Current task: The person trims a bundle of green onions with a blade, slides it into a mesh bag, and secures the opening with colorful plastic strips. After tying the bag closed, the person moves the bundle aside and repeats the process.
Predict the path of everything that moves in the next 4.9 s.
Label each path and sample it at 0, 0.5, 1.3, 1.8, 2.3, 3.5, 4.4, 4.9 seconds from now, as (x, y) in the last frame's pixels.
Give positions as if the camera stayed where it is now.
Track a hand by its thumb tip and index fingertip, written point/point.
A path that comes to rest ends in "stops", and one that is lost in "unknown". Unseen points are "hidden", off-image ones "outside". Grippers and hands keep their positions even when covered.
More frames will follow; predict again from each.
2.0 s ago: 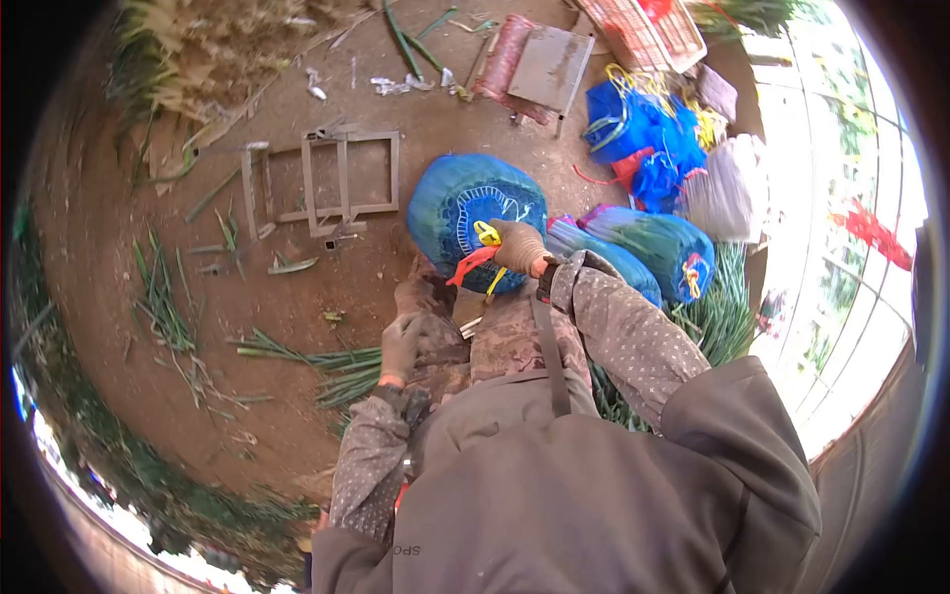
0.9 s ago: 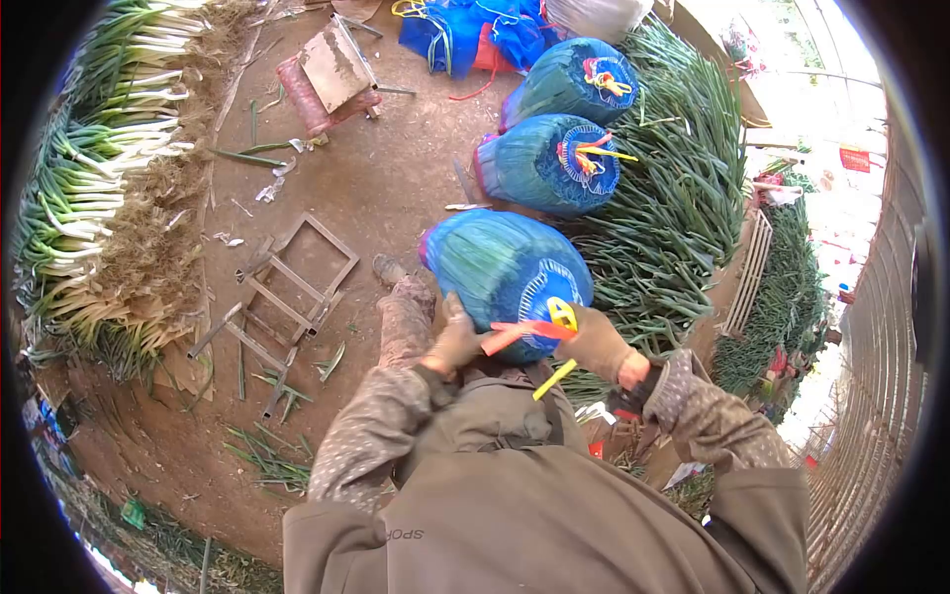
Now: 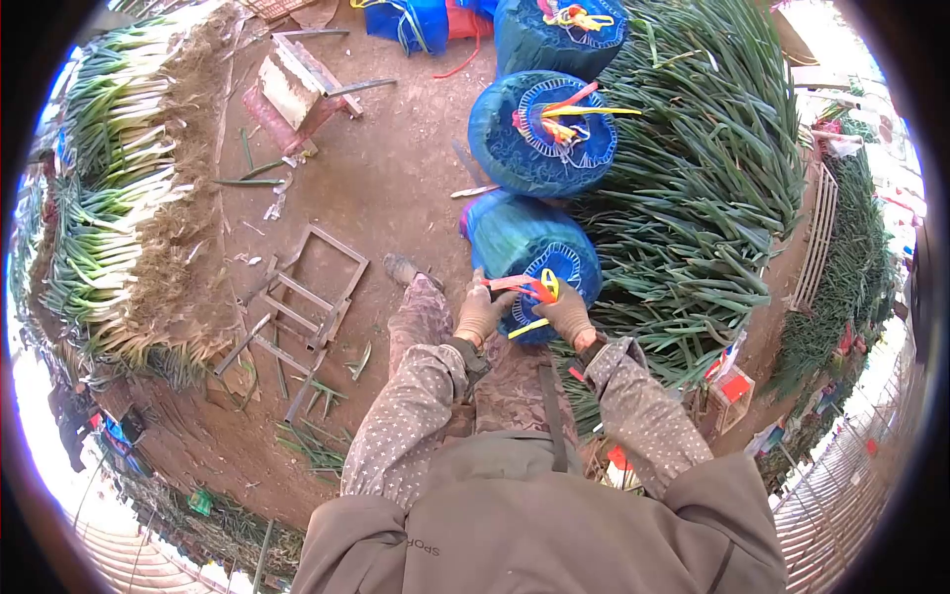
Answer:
blue mesh bag of green onions: (531, 263) (537, 266) (568, 320) (492, 341) (437, 344) (427, 332) (516, 260) (534, 265)
left hand: (512, 295)/(484, 271) (494, 308)/(465, 276) (347, 368)/(330, 357) (496, 359)/(497, 303) (431, 355)/(427, 318) (451, 376)/(422, 320) (510, 320)/(494, 287) (528, 349)/(516, 301)
right hand: (532, 309)/(543, 287) (549, 323)/(552, 305) (601, 418)/(613, 412) (532, 468)/(542, 447) (490, 475)/(497, 441) (501, 407)/(499, 381) (525, 324)/(529, 309) (552, 323)/(556, 301)

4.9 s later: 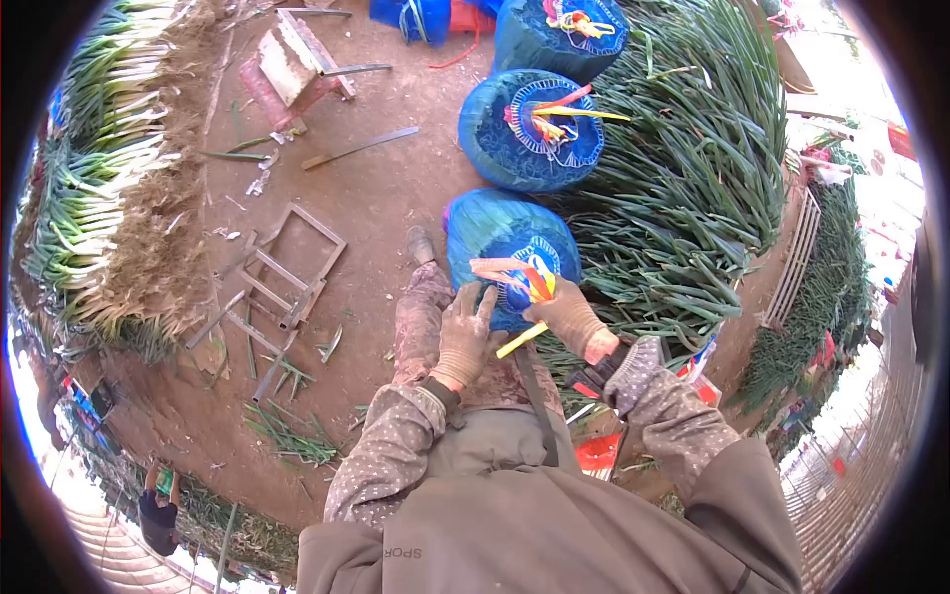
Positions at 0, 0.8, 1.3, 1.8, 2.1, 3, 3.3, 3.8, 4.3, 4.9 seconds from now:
blue mesh bag of green onions: (512, 255) (524, 251) (523, 256) (523, 253) (523, 253) (528, 248) (529, 249) (525, 250) (525, 249) (534, 248)
left hand: (500, 337)/(493, 289) (517, 299)/(516, 275) (508, 264)/(519, 271) (505, 262)/(516, 264) (524, 268)/(519, 261) (513, 265)/(510, 270) (509, 261)/(506, 267) (532, 271)/(525, 269) (523, 267)/(510, 266) (550, 263)/(547, 271)
right hand: (526, 312)/(531, 292) (532, 290)/(525, 264) (576, 279)/(579, 268) (529, 284)/(528, 282) (532, 281)/(529, 283) (533, 287)/(534, 269) (539, 284)/(542, 275) stops

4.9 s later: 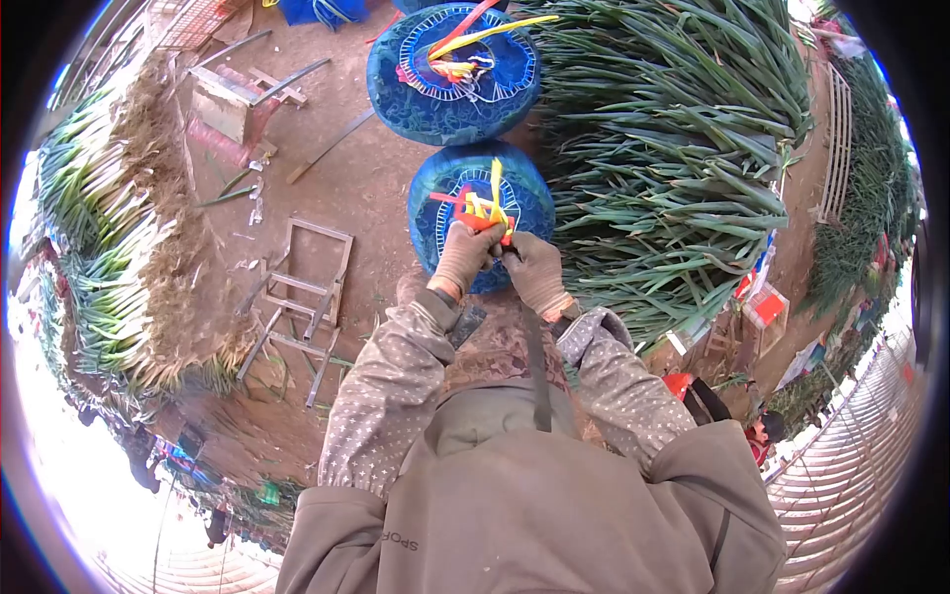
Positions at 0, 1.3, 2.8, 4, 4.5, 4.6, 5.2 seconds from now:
left hand: (503, 225)/(504, 234) (477, 253)/(474, 246) (485, 246)/(471, 251) (478, 270)/(475, 250) (476, 266)/(486, 243) (478, 269)/(486, 244) (461, 288)/(445, 251)
right hand: (501, 253)/(505, 246) (494, 268)/(498, 246) (489, 276)/(496, 261) (478, 285)/(481, 273) (501, 274)/(506, 234) (492, 275)/(494, 233) (474, 277)/(478, 271)

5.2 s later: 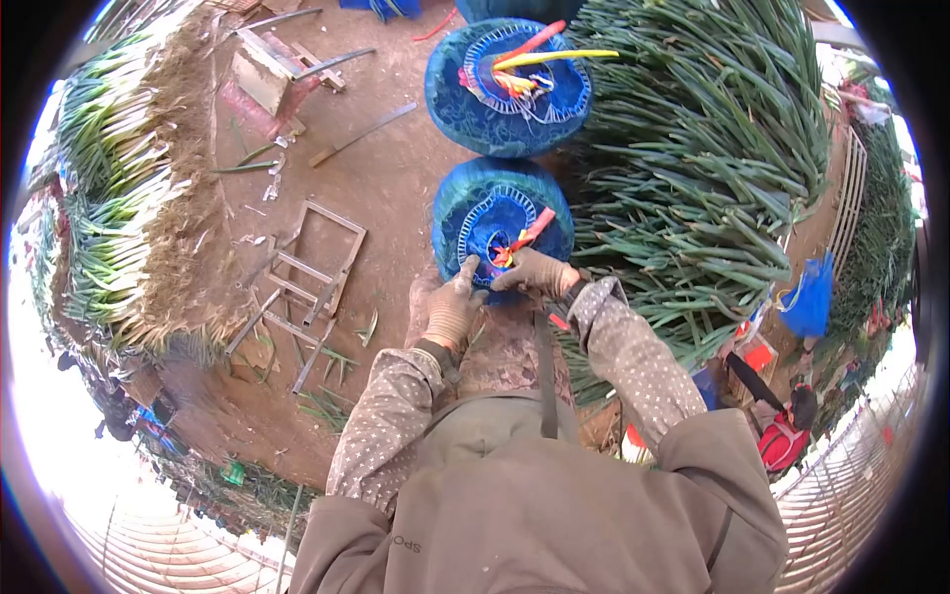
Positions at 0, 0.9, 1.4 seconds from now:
blue mesh bag of green onions: (502, 227) (500, 229) (483, 237)
left hand: (482, 296)/(472, 258) (490, 263)/(479, 252) (453, 308)/(450, 291)
right hand: (497, 287)/(500, 283) (499, 258)/(515, 235) (537, 295)/(550, 278)

